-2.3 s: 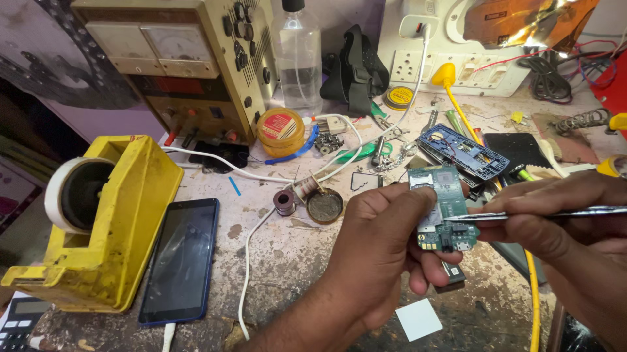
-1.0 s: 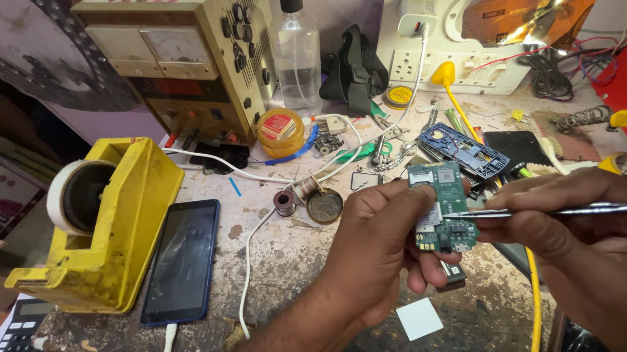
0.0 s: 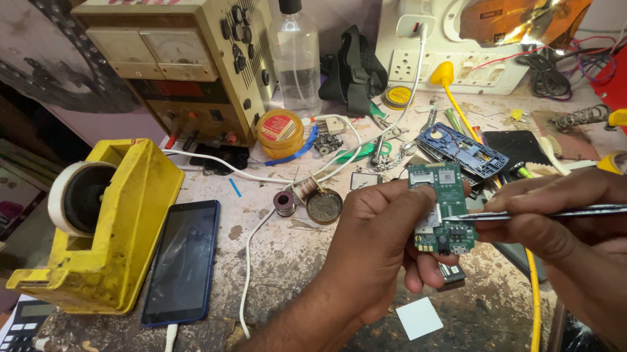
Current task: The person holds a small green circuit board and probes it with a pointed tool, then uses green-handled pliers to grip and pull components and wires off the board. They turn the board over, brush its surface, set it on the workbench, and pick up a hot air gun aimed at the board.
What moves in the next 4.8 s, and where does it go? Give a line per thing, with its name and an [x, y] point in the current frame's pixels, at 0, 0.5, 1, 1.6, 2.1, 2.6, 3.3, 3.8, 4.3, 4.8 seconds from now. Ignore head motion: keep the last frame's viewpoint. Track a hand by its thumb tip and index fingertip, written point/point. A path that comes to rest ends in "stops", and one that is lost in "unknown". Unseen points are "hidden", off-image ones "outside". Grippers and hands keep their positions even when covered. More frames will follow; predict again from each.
small green circuit board: [441, 207] [438, 205] [436, 203] [438, 207] [443, 222] [449, 209] [446, 219] [447, 220] [445, 218] [439, 214]
metal tweezers: [539, 213] [544, 207] [569, 190] [589, 183] [564, 232] [560, 230] [546, 234] [543, 240] [545, 229] [549, 232]
left hand: [426, 191]/[449, 216] [424, 189]/[450, 208] [413, 182]/[459, 198] [417, 183]/[436, 218] [427, 195]/[458, 221] [469, 230]/[475, 211] [482, 251]/[469, 213] [484, 249]/[474, 211] [477, 245]/[475, 213] [460, 232]/[447, 211]
right hand: [530, 220]/[525, 202] [527, 214]/[523, 195] [619, 161]/[539, 204] [574, 204]/[569, 172] [517, 239]/[538, 217] [507, 237]/[526, 213] [500, 242]/[513, 227] [494, 248]/[512, 235] [497, 235]/[508, 225] [475, 226]/[483, 225]

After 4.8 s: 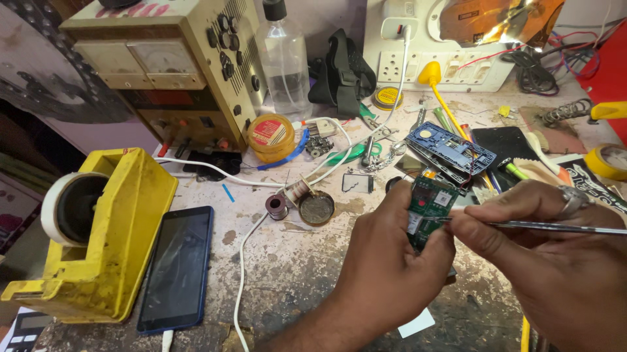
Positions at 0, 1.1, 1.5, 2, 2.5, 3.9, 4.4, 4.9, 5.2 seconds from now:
small green circuit board: [429, 212] [375, 167] [337, 144] [359, 145] [361, 138] [405, 186] [397, 187] [382, 162] [387, 163]
metal tweezers: [529, 226] [511, 173] [461, 227] [459, 251] stops
green-handled pliers: [362, 147] [362, 147] [362, 147] hidden hidden [477, 135] [476, 131] [513, 170] [466, 197]
left hand: [450, 229]/[437, 209] [356, 151]/[385, 160] [324, 134]/[347, 129] [334, 138]/[366, 132] [334, 132]/[371, 129] [385, 180]/[414, 166] [366, 174]/[419, 164] [361, 176]/[396, 129] [376, 191]/[395, 127]
right hand: [467, 223]/[475, 221] [476, 212]/[500, 224] [457, 260]/[494, 260] [415, 136]/[431, 149] [386, 143]/[396, 138] [470, 159]/[502, 144] [436, 198]/[483, 112] [465, 236]/[499, 114] [475, 255]/[473, 154]

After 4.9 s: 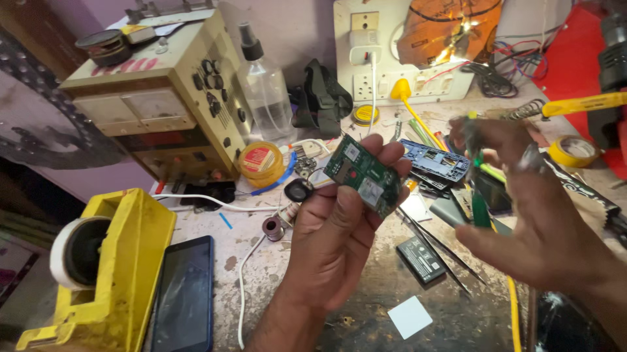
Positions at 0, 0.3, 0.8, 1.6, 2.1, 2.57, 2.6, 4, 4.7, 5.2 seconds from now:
small green circuit board: [364, 176] [369, 177] [380, 188] [380, 188] [381, 187] [372, 179] [372, 180] [379, 187] [378, 183] [376, 177]
green-handled pliers: [475, 171] [442, 199] [447, 202] [450, 205] [449, 206] [442, 197] [441, 196] [440, 205] [446, 203] [454, 201]
left hand: [346, 191]/[373, 144] [362, 203]/[372, 143] [380, 218]/[389, 153] [384, 221]/[391, 167] [386, 220]/[393, 165] [377, 206]/[380, 153] [376, 208]/[381, 153] [387, 214]/[387, 158] [393, 208]/[382, 155] [391, 207]/[380, 156]
right hand: [449, 235]/[462, 121] [463, 252]/[445, 159] [473, 250]/[448, 159] [472, 249]/[452, 166] [471, 249]/[447, 172] [452, 233]/[454, 163] [452, 236]/[452, 164] [447, 243]/[444, 171] [441, 220]/[477, 177] [441, 219]/[480, 192]

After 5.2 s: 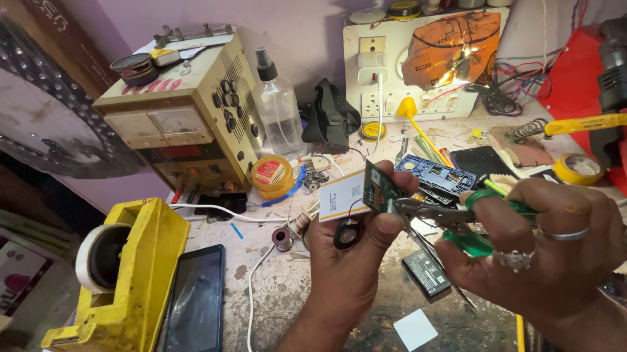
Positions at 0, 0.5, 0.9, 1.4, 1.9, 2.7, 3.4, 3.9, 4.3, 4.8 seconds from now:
small green circuit board: [382, 191] [378, 188] [370, 190] [400, 206] [420, 210] [428, 245] [399, 210] [391, 203] [386, 198] [392, 203]
green-handled pliers: [458, 216] [458, 213] [488, 207] [499, 210] [516, 209] [503, 230] [490, 195] [487, 204] [457, 212] [440, 213]
left hand: [396, 220]/[386, 171] [395, 212]/[379, 171] [396, 218]/[364, 161] [408, 247]/[385, 197] [399, 224]/[396, 176] [397, 227]/[432, 219] [370, 208]/[389, 162] [365, 202]/[370, 149] [377, 206]/[363, 151] [393, 216]/[374, 159]
right hand: [447, 233]/[484, 207] [466, 227]/[477, 213] [455, 253]/[464, 161] [526, 217]/[442, 163] [559, 291]/[473, 196] [554, 300]/[455, 206] [483, 252]/[470, 173] [489, 247]/[462, 179] [457, 261]/[457, 181] [448, 260]/[447, 183]

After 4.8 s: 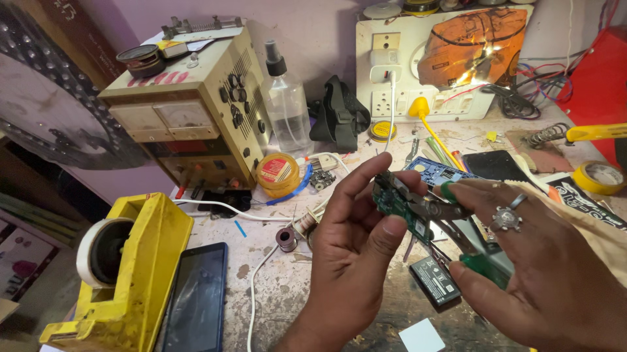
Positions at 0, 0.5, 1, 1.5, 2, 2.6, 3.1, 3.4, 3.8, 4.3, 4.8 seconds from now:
small green circuit board: [402, 207] [393, 205] [400, 215] [400, 216] [402, 220] [410, 228] [395, 209] [401, 215] [402, 217] [419, 238] [423, 254]
green-handled pliers: [451, 219] [445, 223] [441, 222] [447, 224] [459, 227] [472, 231] [460, 217] [451, 220] [451, 223] [489, 233] [495, 241]
left hand: [402, 221]/[385, 160] [409, 227]/[384, 160] [408, 236]/[385, 177] [408, 235]/[391, 171] [407, 232]/[400, 167] [413, 243]/[413, 177] [393, 224]/[377, 157] [403, 233]/[385, 166] [407, 235]/[387, 162] [421, 252]/[420, 178] [422, 268]/[438, 199]
right hand: [458, 268]/[459, 188] [454, 266]/[459, 199] [448, 262]/[460, 189] [456, 267]/[468, 198] [473, 266]/[472, 197] [497, 256]/[482, 192] [461, 254]/[469, 179] [453, 262]/[457, 190] [456, 264]/[466, 194] [507, 259]/[498, 187] [513, 259]/[494, 191]

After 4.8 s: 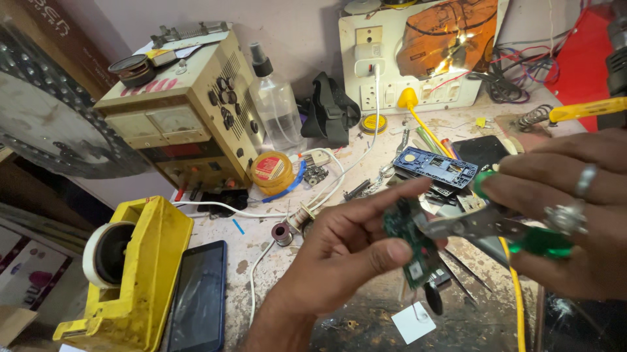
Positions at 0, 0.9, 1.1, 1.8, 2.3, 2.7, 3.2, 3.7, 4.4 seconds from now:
small green circuit board: [411, 240] [395, 212] [396, 211] [406, 235] [408, 247] [395, 221] [396, 225] [397, 230] [404, 246]
green-handled pliers: [485, 225] [449, 209] [448, 209] [471, 221] [471, 227] [453, 207] [449, 211] [450, 216] [469, 223]
left hand: [409, 253]/[424, 186] [392, 222]/[387, 157] [397, 231]/[388, 158] [411, 262]/[417, 199] [407, 270]/[425, 209] [383, 234]/[405, 168] [381, 235]/[409, 177] [384, 243]/[408, 184] [393, 253]/[406, 217]
right hand: [504, 241]/[480, 175] [460, 241]/[454, 175] [460, 243]/[455, 176] [496, 248]/[477, 173] [509, 249]/[468, 180] [471, 247]/[458, 167] [462, 242]/[457, 173] [464, 240]/[458, 177] [488, 248]/[475, 180]

